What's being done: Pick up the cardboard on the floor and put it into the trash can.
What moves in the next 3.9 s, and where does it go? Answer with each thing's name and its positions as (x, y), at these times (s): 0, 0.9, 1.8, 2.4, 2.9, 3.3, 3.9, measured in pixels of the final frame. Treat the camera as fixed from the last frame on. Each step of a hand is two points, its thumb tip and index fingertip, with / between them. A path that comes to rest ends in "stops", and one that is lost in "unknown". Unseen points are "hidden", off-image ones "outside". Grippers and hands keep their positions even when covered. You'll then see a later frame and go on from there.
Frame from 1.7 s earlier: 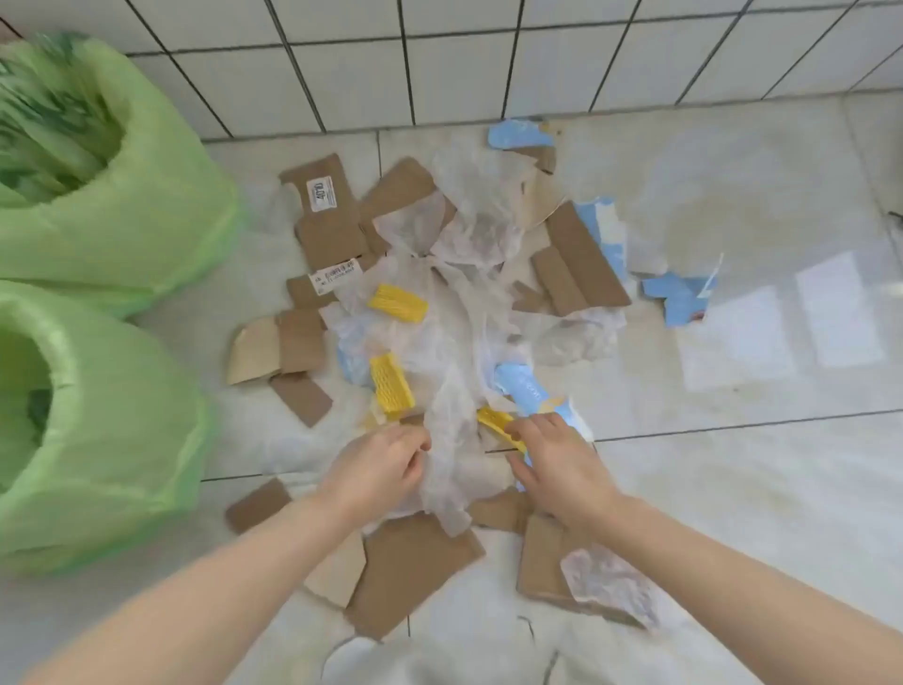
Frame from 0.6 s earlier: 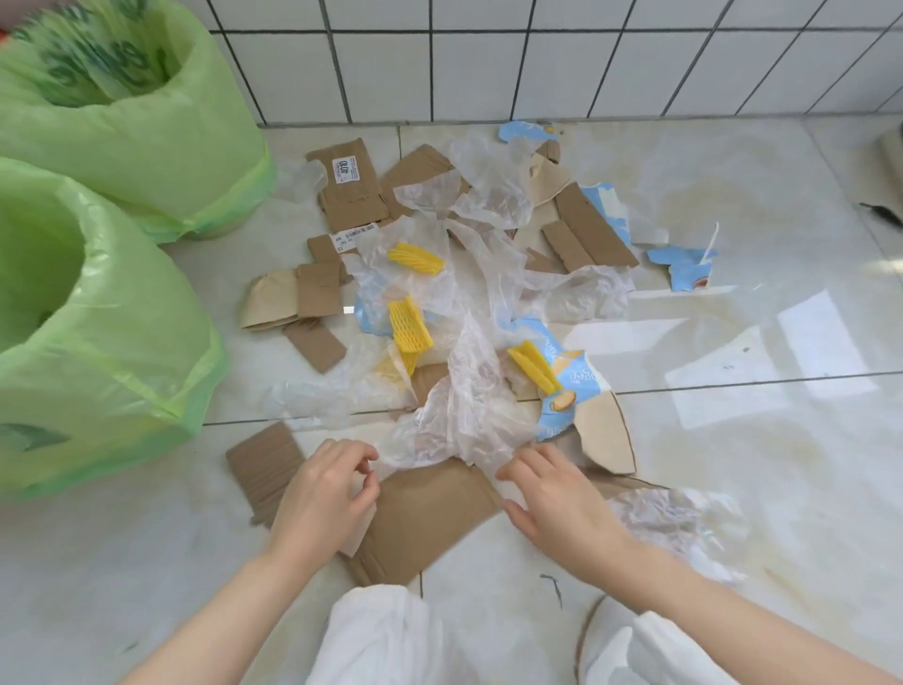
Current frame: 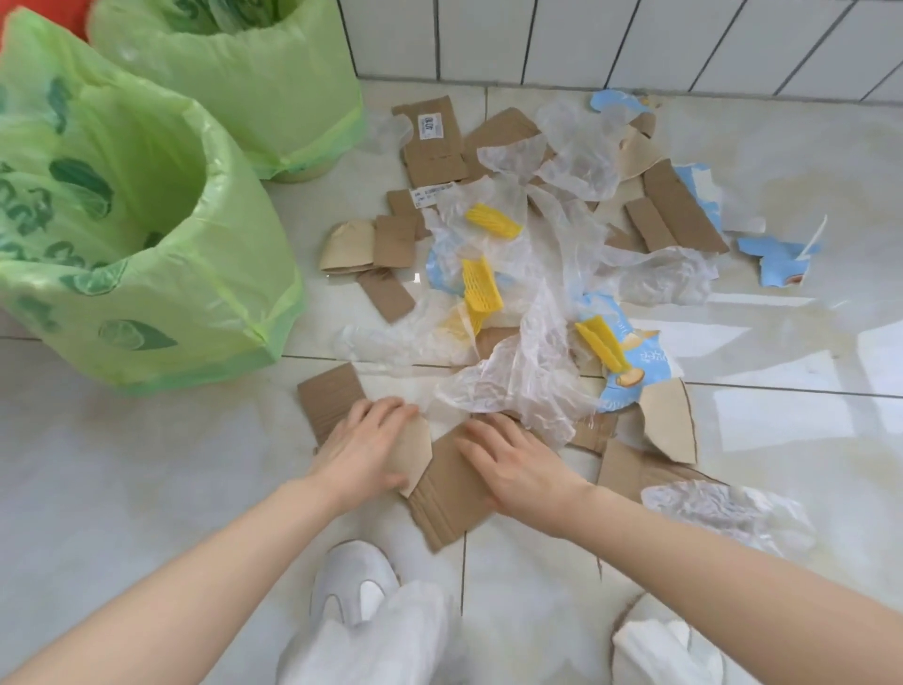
large brown cardboard sheet: (459, 487) (476, 477) (635, 396) (655, 432) (663, 395) (579, 342) (423, 200)
beige paper and brown cardboard scrap: (388, 445) (389, 417) (363, 429) (372, 424) (368, 428) (363, 349) (390, 298)
left hand: (406, 482)/(416, 402) (423, 429)/(405, 396) (369, 416)/(347, 402) (383, 416)/(349, 396) (377, 418)/(352, 399) (378, 344)/(339, 308) (397, 271)/(380, 276)
right hand: (500, 507)/(475, 449) (495, 474)/(493, 437) (634, 389)/(644, 376) (651, 420)/(681, 410) (675, 390)/(685, 389) (590, 323)/(597, 314) (436, 185)/(438, 184)

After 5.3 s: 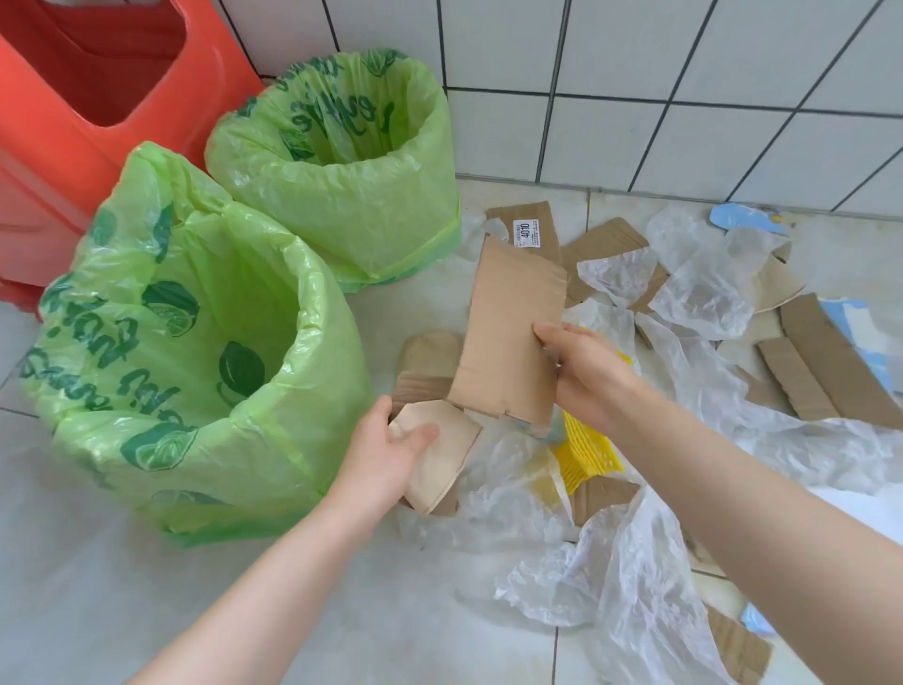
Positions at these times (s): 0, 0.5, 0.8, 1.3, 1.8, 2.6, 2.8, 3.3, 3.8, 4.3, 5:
large brown cardboard sheet: (508, 332) (484, 350) (326, 250) (173, 184) (182, 276) (260, 343) (260, 343) (260, 343) (260, 343) (260, 343) hidden
beige paper and brown cardboard scrap: (435, 449) (318, 395) (125, 293) (103, 235) (143, 290) (235, 361) (235, 361) (235, 361) (235, 361) (235, 361) hidden
folded beige cardboard piece: (429, 353) (429, 353) (429, 353) (429, 353) (429, 353) (429, 353) (429, 353) (429, 353) (431, 358) (439, 367) (582, 479)
small brown cardboard piece: (483, 368) (483, 368) (483, 368) (483, 368) (483, 368) (483, 368) (483, 368) (483, 368) (480, 366) (474, 360) (778, 529)
left hand: (435, 426)/(427, 413) (277, 398)/(252, 359) (20, 286)/outside (37, 280)/outside (115, 317)/(70, 294) (352, 359)/(355, 346) (455, 450)/(459, 433) (468, 396)/(463, 393) (437, 367)/(391, 339) (463, 366)/(449, 355) (590, 475)/(596, 468)
right hand: (532, 330)/(524, 326) (501, 341)/(476, 334) (353, 251)/(344, 231) (187, 199)/(189, 175) (177, 320)/(169, 280) (461, 406)/(448, 381) (580, 462)/(560, 442) (534, 399)/(531, 387) (473, 351)/(497, 356) (467, 359)/(485, 363) (795, 545)/(781, 532)

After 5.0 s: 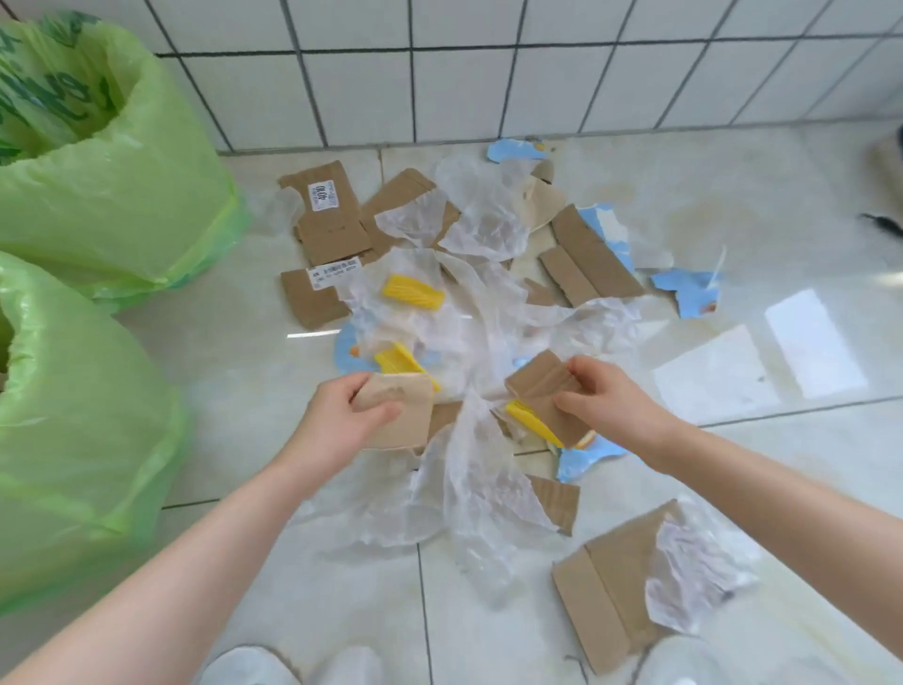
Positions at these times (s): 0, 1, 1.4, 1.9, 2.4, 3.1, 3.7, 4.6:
folded beige cardboard piece: (395, 410) (544, 504) (512, 531) (506, 489) (451, 458) (471, 452) (458, 483) (300, 419)
small brown cardboard piece: (550, 395) (589, 572) (611, 563) (683, 454) (736, 452) (608, 445) (629, 428) (486, 370)
folded brown cardboard sheet: (618, 586) (618, 586) (631, 606) (657, 490) (693, 472) (605, 456) (613, 457) (439, 397)
long brown cardboard strip: (443, 419) (443, 419) (443, 419) (443, 419) (443, 419) (477, 420) (438, 467) (289, 429)
blue printed box panel: (588, 452) (588, 452) (588, 452) (588, 452) (588, 452) (570, 440) (552, 428) (445, 325)
crumpled clear plastic sheet: (466, 487) (393, 490) (466, 631) stops
left hand: (399, 404)/(400, 396) (550, 512)/(535, 491) (529, 519)/(519, 513) (538, 472)/(526, 469) (460, 459)/(444, 409) (479, 447)/(470, 413) (468, 475)/(460, 461) (307, 411)/(301, 395)
right hand: (562, 403)/(553, 397) (628, 614)/(592, 549) (622, 571)/(610, 521) (650, 475)/(659, 461) (703, 441)/(688, 414) (588, 429)/(615, 418) (624, 434)/(628, 421) (481, 386)/(455, 371)

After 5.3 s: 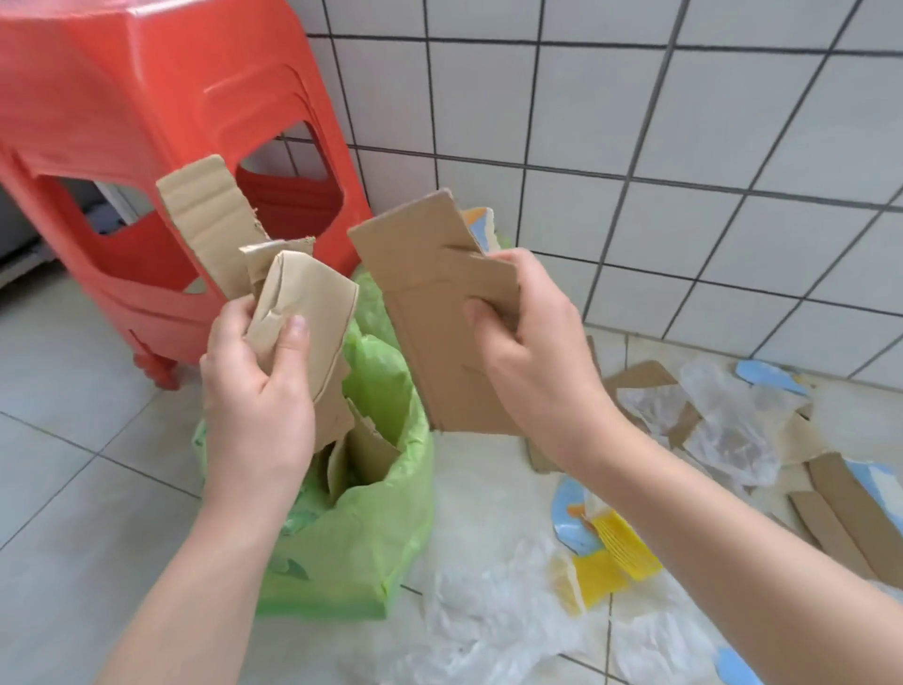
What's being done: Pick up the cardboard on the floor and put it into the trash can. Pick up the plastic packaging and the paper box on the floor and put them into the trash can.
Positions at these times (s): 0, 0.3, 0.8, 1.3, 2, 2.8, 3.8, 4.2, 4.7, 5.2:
folded beige cardboard piece: (303, 325) (274, 355) (292, 398) (338, 413) (356, 445) (355, 453) hidden hidden hidden hidden
small brown cardboard piece: (483, 285) (392, 331) (344, 405) (366, 457) hidden hidden hidden hidden hidden hidden
folded brown cardboard sheet: (437, 318) (361, 357) (352, 361) (370, 401) (373, 434) (368, 444) hidden hidden hidden hidden
long brown cardboard strip: (226, 240) (192, 289) (199, 345) (288, 362) hidden hidden hidden hidden hidden hidden
blue printed box panel: (478, 229) (397, 288) (375, 349) (391, 354) (392, 356) (398, 415) (398, 415) hidden hidden hidden
yellow foam net: (625, 544) (625, 544) (625, 544) (625, 544) (625, 544) (625, 544) (625, 544) (668, 588) (785, 619) (785, 619)
left hand: (292, 311)/(284, 290) (272, 369)/(244, 325) (301, 407)/(252, 338) (356, 427)/(313, 337) (344, 407)/(353, 398) (360, 419)/(352, 385) (629, 619)/(644, 561) outside/(662, 623) outside/(645, 660) (640, 554)/(641, 490)
right hand: (480, 303)/(463, 280) (397, 352)/(388, 318) (356, 384)/(380, 357) (365, 413)/(386, 375) (406, 382)/(411, 400) (431, 394)/(438, 401) outside outside (722, 670)/(673, 591) (801, 548)/(791, 511)

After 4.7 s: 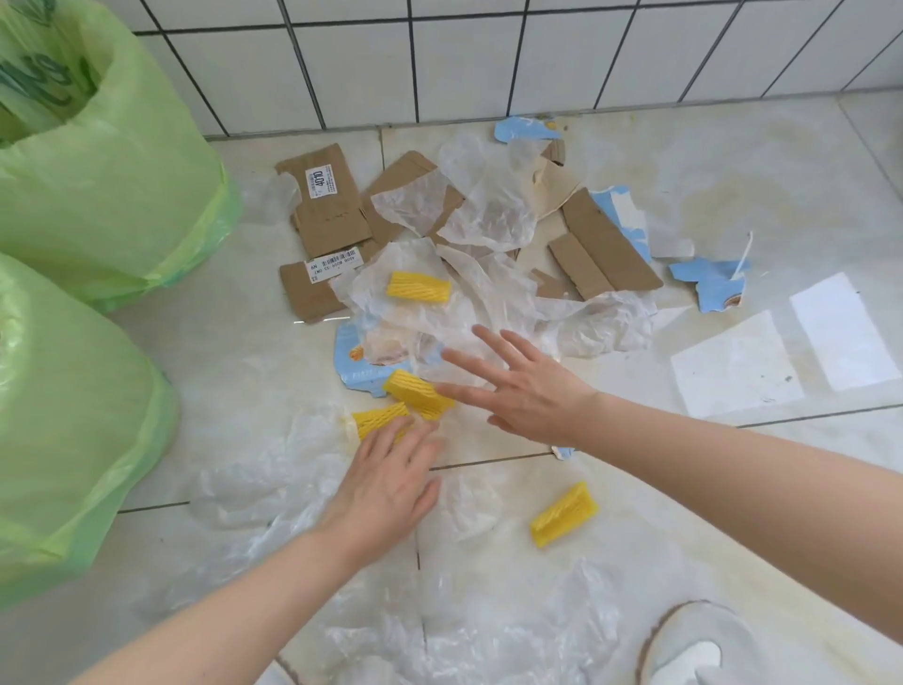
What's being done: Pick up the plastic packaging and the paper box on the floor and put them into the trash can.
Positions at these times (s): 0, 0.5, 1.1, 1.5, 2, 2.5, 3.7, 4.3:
blue box piece with cookie picture: (367, 359) (367, 359) (387, 353) (399, 424) (420, 370) (425, 392) (411, 417) (407, 373)
torn blue box piece with flaps: (545, 395) (545, 395) (545, 395) (545, 395) (545, 395) (532, 387) (517, 417) (515, 420)
yellow foam net: (419, 288) (419, 288) (419, 288) (370, 270) (276, 316) stops
thin translucent plastic wrap: (416, 308) (416, 308) (418, 271) (288, 293) (264, 361) stops
left hand: (435, 478)/(437, 445) (419, 357)/(406, 298) (422, 388)/(413, 313) (427, 422)/(417, 369) (441, 396)/(430, 387) (430, 400)/(404, 328) (408, 402)/(402, 386) (416, 367)/(404, 306)
right hand: (500, 420)/(448, 377) (553, 290)/(547, 259) (480, 309)/(455, 293) (369, 356)/(355, 338) (489, 370)/(469, 354) (543, 423)/(567, 361) (556, 454)/(531, 421) (542, 430)/(492, 365)

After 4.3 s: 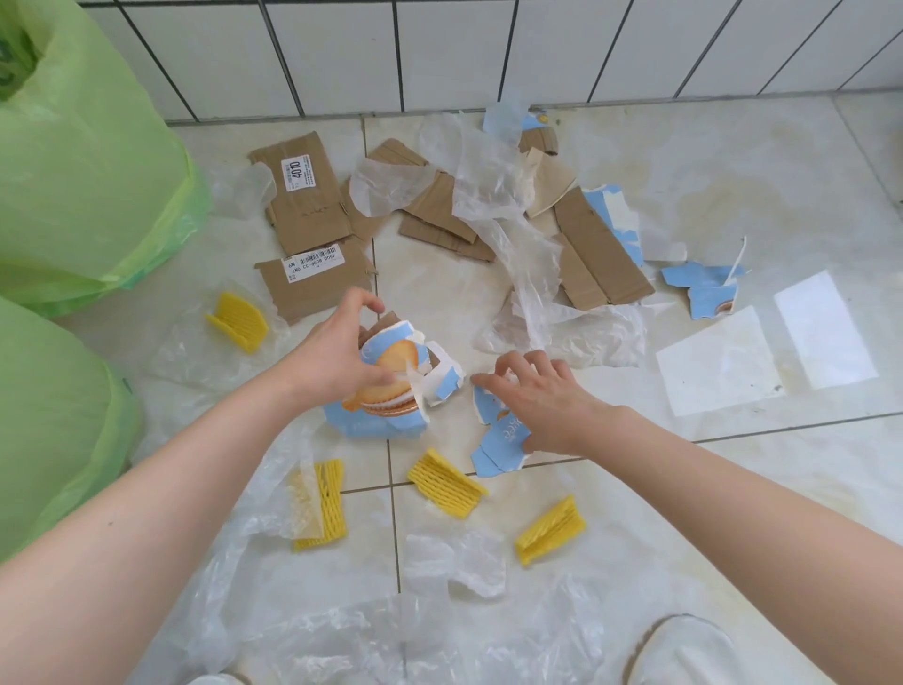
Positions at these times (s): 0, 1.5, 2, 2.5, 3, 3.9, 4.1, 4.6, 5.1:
blue box piece with cookie picture: (388, 381) (433, 392) (449, 350) (446, 354) (437, 351) outside outside outside hidden
torn blue box piece with flaps: (501, 428) (666, 287) (656, 318) (674, 310) (710, 297) (43, 343) outside outside outside
small blue box scrap with white strip: (704, 287) (730, 283) (699, 301) hidden hidden hidden hidden hidden hidden
left hand: (397, 377)/(384, 312) (449, 381)/(433, 352) (454, 334)/(433, 327) (451, 336)/(433, 329) (437, 329)/(421, 321) outside outside outside outside
right hand: (528, 441)/(477, 372) (682, 276)/(703, 286) (665, 315)/(679, 340) (683, 296)/(688, 300) (732, 290)/(734, 298) (118, 274)/(104, 259) outside outside (176, 300)/(154, 290)

